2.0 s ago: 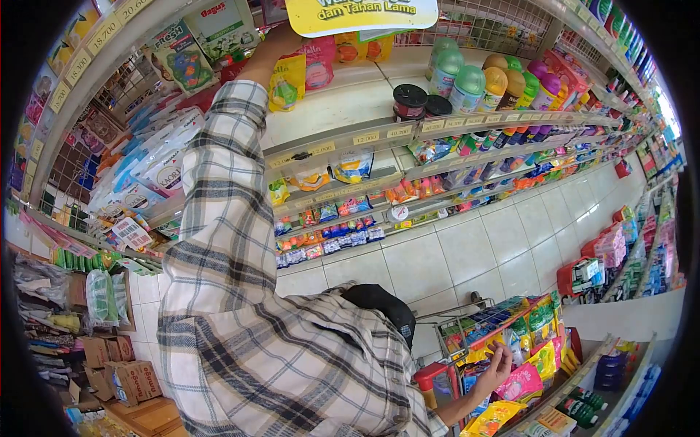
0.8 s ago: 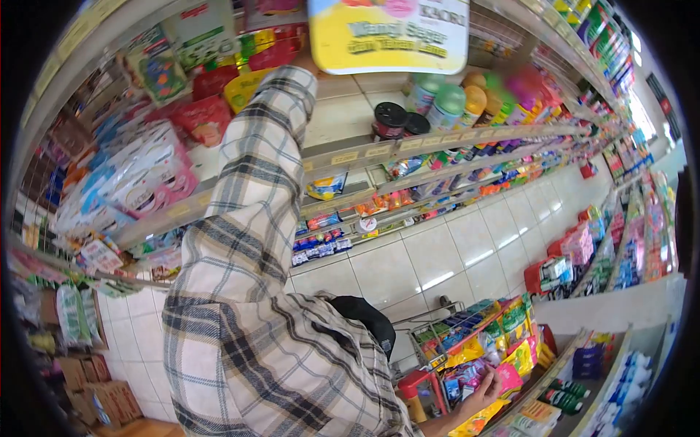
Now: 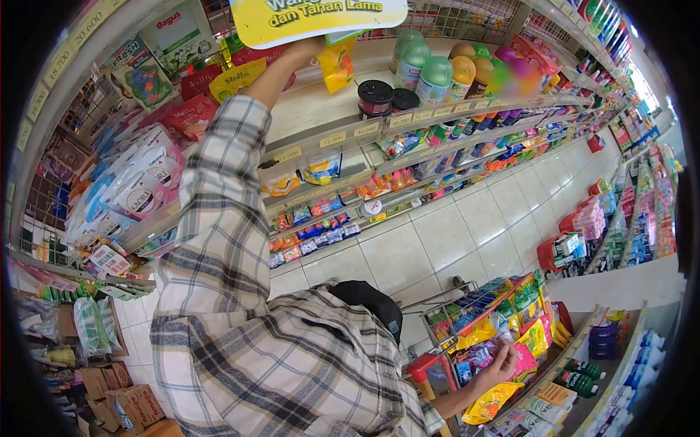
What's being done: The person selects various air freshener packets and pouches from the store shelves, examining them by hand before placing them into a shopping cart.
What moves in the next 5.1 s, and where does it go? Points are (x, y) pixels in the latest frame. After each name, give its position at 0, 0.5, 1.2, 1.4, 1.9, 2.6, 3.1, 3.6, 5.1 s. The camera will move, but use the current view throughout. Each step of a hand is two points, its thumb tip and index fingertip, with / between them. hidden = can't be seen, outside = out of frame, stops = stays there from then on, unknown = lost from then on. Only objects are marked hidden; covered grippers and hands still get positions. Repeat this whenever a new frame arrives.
orange Stella air freshener pouch: (337, 66) (301, 166) (516, 375) (505, 380) (495, 369) (469, 369) hidden hidden hidden
left hand: (334, 41)/(326, 30) (306, 141)/(297, 126) (510, 362)/(513, 358) (488, 382)/(493, 376) (461, 368)/(475, 357) (339, 248)/(340, 230) (273, 245)/(268, 228) (292, 190)/(285, 169) outside
right hand: (506, 346)/(502, 342) (459, 324)/(459, 319) (454, 391)/(453, 391) (459, 392)/(456, 394) (466, 396)/(455, 395) (402, 277)/(418, 269) (367, 155)/(379, 135) (372, 11)/outside outside

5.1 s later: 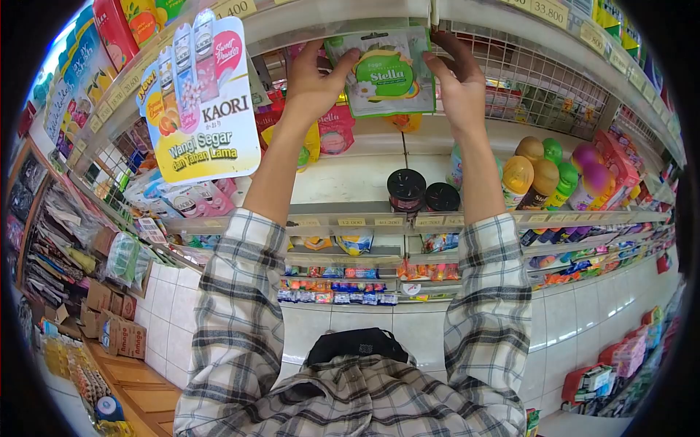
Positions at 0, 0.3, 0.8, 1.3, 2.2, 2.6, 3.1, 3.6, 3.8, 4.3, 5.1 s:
pink Stella air freshener packet: (312, 59) (312, 59) (312, 59) (312, 59) (306, 51) (302, 47) (306, 50) (287, 69) (285, 69) (276, 83) (277, 274)
left hand: (357, 54)/(339, 39) (354, 54)/(336, 38) (348, 51)/(323, 33) (296, 58)/(277, 44) (313, 51)/(295, 37) (311, 44)/(262, 28) (295, 53)/(274, 31) (312, 57)/(275, 31) (313, 64)/(266, 37) (312, 85)/(262, 58) (257, 264)/(295, 253)
right hand: (427, 57)/(438, 37) (425, 60)/(432, 44) (416, 47)/(422, 37) (424, 146)/(432, 133) (399, 323)/(400, 321) (396, 315)/(396, 314) (396, 314)/(396, 312) (394, 314)/(393, 315) (392, 316)/(391, 316) (390, 314)/(390, 312) (401, 101)/(425, 84)

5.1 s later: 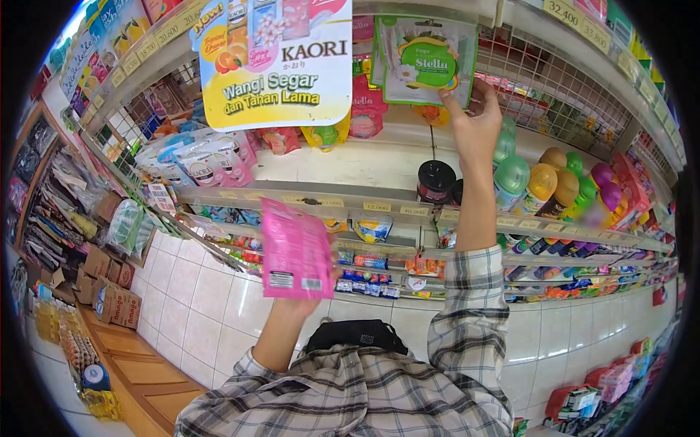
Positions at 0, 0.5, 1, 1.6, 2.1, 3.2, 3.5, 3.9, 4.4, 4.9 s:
pink Stella air freshener packet: (296, 251) (341, 289) (303, 272) (280, 265) (318, 304) (337, 319) (352, 337) (377, 359) (370, 358) (367, 356)
green Stella air freshener packet: (429, 62) (437, 70) (393, 84) (386, 230) outside outside outside outside outside outside
left hand: (277, 238)/(319, 231) (323, 286)/(342, 282) (286, 275)/(294, 266) (259, 265)/(269, 253) (306, 298)/(317, 294) (328, 317)/(338, 311) (346, 337)/(353, 330) (372, 363)/(381, 353) (366, 362)/(374, 353) (362, 359)/(371, 349)
right hand: (445, 92)/(469, 80) (471, 90)/(469, 81) (449, 115)/(448, 92) (375, 286)/(384, 261) outside outside outside outside outside outside

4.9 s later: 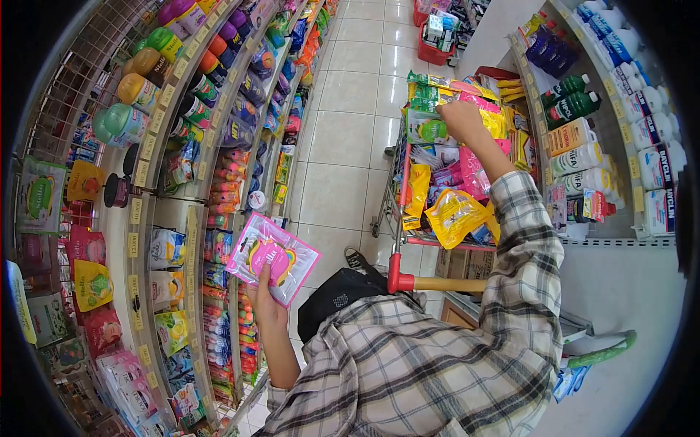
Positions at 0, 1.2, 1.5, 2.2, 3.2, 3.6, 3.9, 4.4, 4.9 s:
orange Stella air freshener pouch: (455, 216) (461, 213) (462, 213) (452, 211) (447, 234) stops
pink Stella air freshener packet: (272, 259) (276, 247) (259, 255) (251, 253) (441, 194) (430, 197) (421, 192) hidden hidden
green Stella air freshener packet: (429, 128) (409, 194) stops
left hand: (265, 266)/(261, 256) (266, 251)/(265, 239) (251, 259)/(250, 245) (251, 259)/(251, 245) (281, 256)/(285, 250) (266, 262)/(271, 257) (267, 262)/(272, 256) (255, 266)/(259, 259) (220, 312)/(222, 304)
right hand: (449, 119)/(445, 115) (426, 222)/(430, 220) (425, 217)/(429, 217) (409, 213)/(429, 206) (462, 198)/(471, 189) (447, 195)/(453, 186) (432, 188)/(434, 180) (418, 164)/(427, 157) (86, 247)/(74, 232)

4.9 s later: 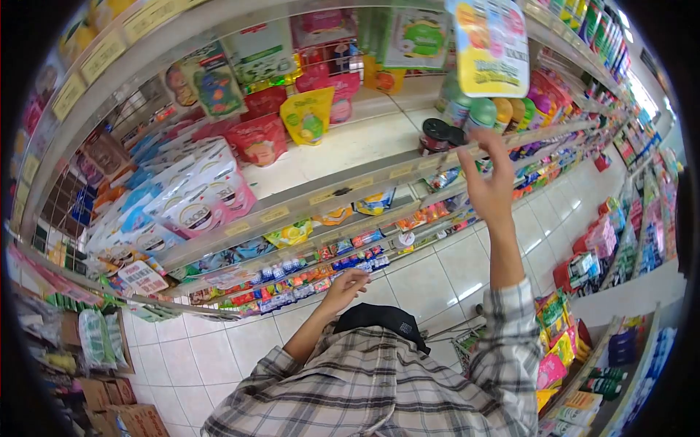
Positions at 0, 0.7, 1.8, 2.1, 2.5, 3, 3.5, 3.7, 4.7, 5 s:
green Stella air freshener packet: (418, 38) (413, 44) (503, 362) (557, 388) (556, 366) (542, 348) hidden hidden (556, 362) (556, 362)
green Stella air freshener packet: hidden hidden (423, 37) (423, 37) (423, 37) (423, 37) hidden hidden (452, 50) (498, 232)
left hand: (364, 280)/(367, 276) (298, 298)/(302, 295) (462, 335)/(473, 322) (471, 334)/(475, 330) (465, 331)/(468, 326) (452, 323)/(453, 317) (436, 84)/(419, 69) (392, 54)/(379, 40) (405, 68)/(403, 52) (469, 227)/(475, 205)
right hand: (463, 153)/(472, 135) (431, 65)/(430, 59) (496, 367)/(502, 363) (555, 393)/(556, 394) (551, 366)/(554, 366) (533, 357)/(543, 360) (530, 336)/(539, 335) (523, 332)/(530, 331) (495, 331)/(501, 329) (495, 347)/(504, 335)

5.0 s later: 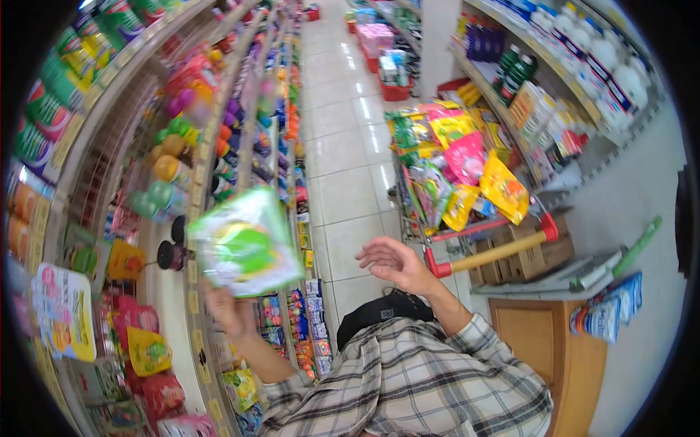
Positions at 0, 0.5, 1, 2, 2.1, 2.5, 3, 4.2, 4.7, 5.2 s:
green Stella air freshener packet: (246, 244) (435, 246) (462, 173) (438, 184) stops
green Stella air freshener packet: (83, 255) (83, 255) (83, 255) hidden hidden hidden (112, 276) (447, 290) (515, 217) (507, 206)
left hand: (226, 286)/(213, 267) (363, 269)/(361, 262) (357, 279)/(359, 277) (96, 256)/(84, 274) (93, 258)/(83, 271) (79, 277)/(74, 274) (81, 294)/(76, 285) (424, 291)/(419, 279) (473, 228)/(472, 212) (478, 196)/(485, 184)
right hand: (373, 271)/(366, 253) (451, 250)/(453, 238) (463, 176)/(471, 173) (452, 165)/(463, 158) (455, 165)/(466, 157) (462, 161)/(472, 156) (443, 167)/(445, 160) (464, 294)/(463, 282) (536, 221)/(532, 214) (530, 204)/(521, 199)

